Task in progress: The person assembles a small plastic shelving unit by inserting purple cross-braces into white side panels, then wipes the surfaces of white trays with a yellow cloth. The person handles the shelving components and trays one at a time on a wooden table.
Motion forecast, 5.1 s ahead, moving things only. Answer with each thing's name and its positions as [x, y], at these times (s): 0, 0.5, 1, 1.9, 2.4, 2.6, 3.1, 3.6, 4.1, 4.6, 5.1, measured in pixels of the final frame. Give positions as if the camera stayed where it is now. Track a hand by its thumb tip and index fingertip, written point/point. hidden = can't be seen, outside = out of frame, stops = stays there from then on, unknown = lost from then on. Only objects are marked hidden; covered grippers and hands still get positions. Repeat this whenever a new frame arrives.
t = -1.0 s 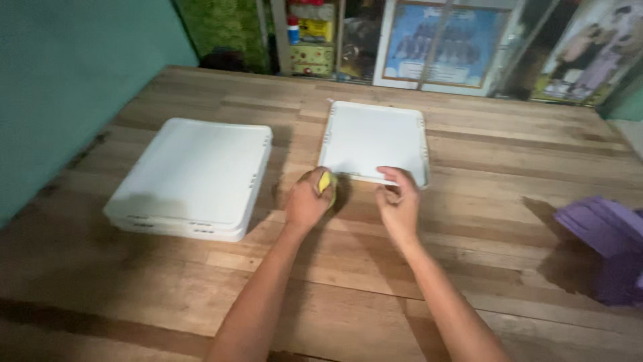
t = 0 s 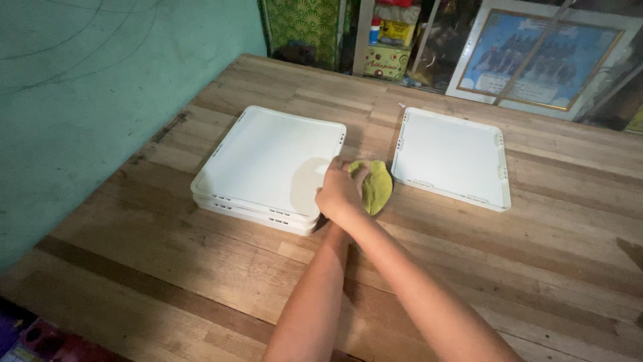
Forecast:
white square plastic tray: [273, 161] [289, 159] [433, 152] [493, 183] [485, 180] [488, 181] [502, 176] [470, 179] [494, 176] [461, 176] [468, 175]
yellow and black cloth: [371, 186] [376, 176] [359, 214] [435, 184] [508, 234] [505, 239] [489, 239] [502, 229] [508, 242] [542, 179] [553, 163]
left hand: [323, 176]/[331, 166] [338, 177]/[340, 166] [346, 169]/[353, 163] [457, 205]/[454, 173] [528, 269]/[540, 238] [526, 270]/[542, 247] [509, 280]/[517, 270] [518, 248]/[537, 223] [526, 261]/[535, 233] [565, 191]/[584, 161] [569, 168]/[590, 144]
right hand: [317, 187]/[340, 164] [331, 163]/[327, 157] [479, 193]/[464, 181] [572, 221]/[508, 197] [567, 222]/[507, 203] [572, 222]/[515, 202] [586, 217]/[529, 197] [551, 217]/[501, 202] [575, 217]/[513, 202] [541, 220]/[488, 205] [499, 218]/[494, 208]

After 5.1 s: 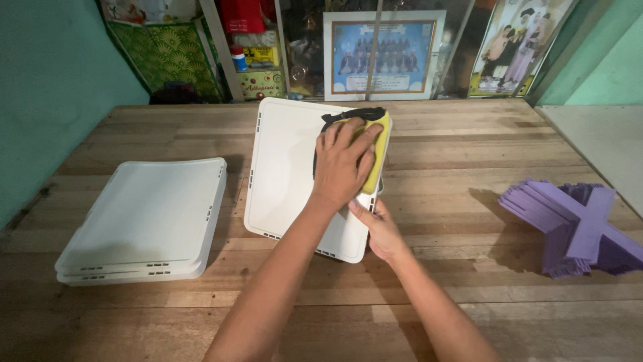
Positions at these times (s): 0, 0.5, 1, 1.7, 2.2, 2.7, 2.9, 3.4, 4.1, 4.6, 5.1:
white square plastic tray: [318, 176] [321, 172] [325, 172] [323, 170] [326, 168] [325, 170] [326, 168] [339, 153] [344, 147] [354, 161] [344, 166]
yellow and black cloth: [359, 150] [330, 138] [350, 176] [352, 139] [276, 121] [307, 130] [272, 123] [274, 132] [284, 178] [293, 179] [355, 201]
left hand: [371, 151]/[377, 127] [348, 143]/[348, 117] [366, 188]/[375, 168] [364, 147]/[372, 119] [283, 125]/[275, 101] [320, 134]/[316, 109] [282, 126]/[271, 104] [274, 128]/[258, 105] [282, 177]/[272, 160] [298, 179]/[274, 157] [383, 221]/[378, 183]
right hand: [354, 205]/[351, 197] [352, 206]/[351, 196] [360, 210]/[360, 192] [349, 207]/[353, 195] [349, 208]/[352, 196] [349, 207]/[351, 196] [349, 206]/[351, 196] [371, 189]/[379, 183] [385, 185]/[381, 178] [412, 182]/[379, 177] [408, 183]/[360, 180]

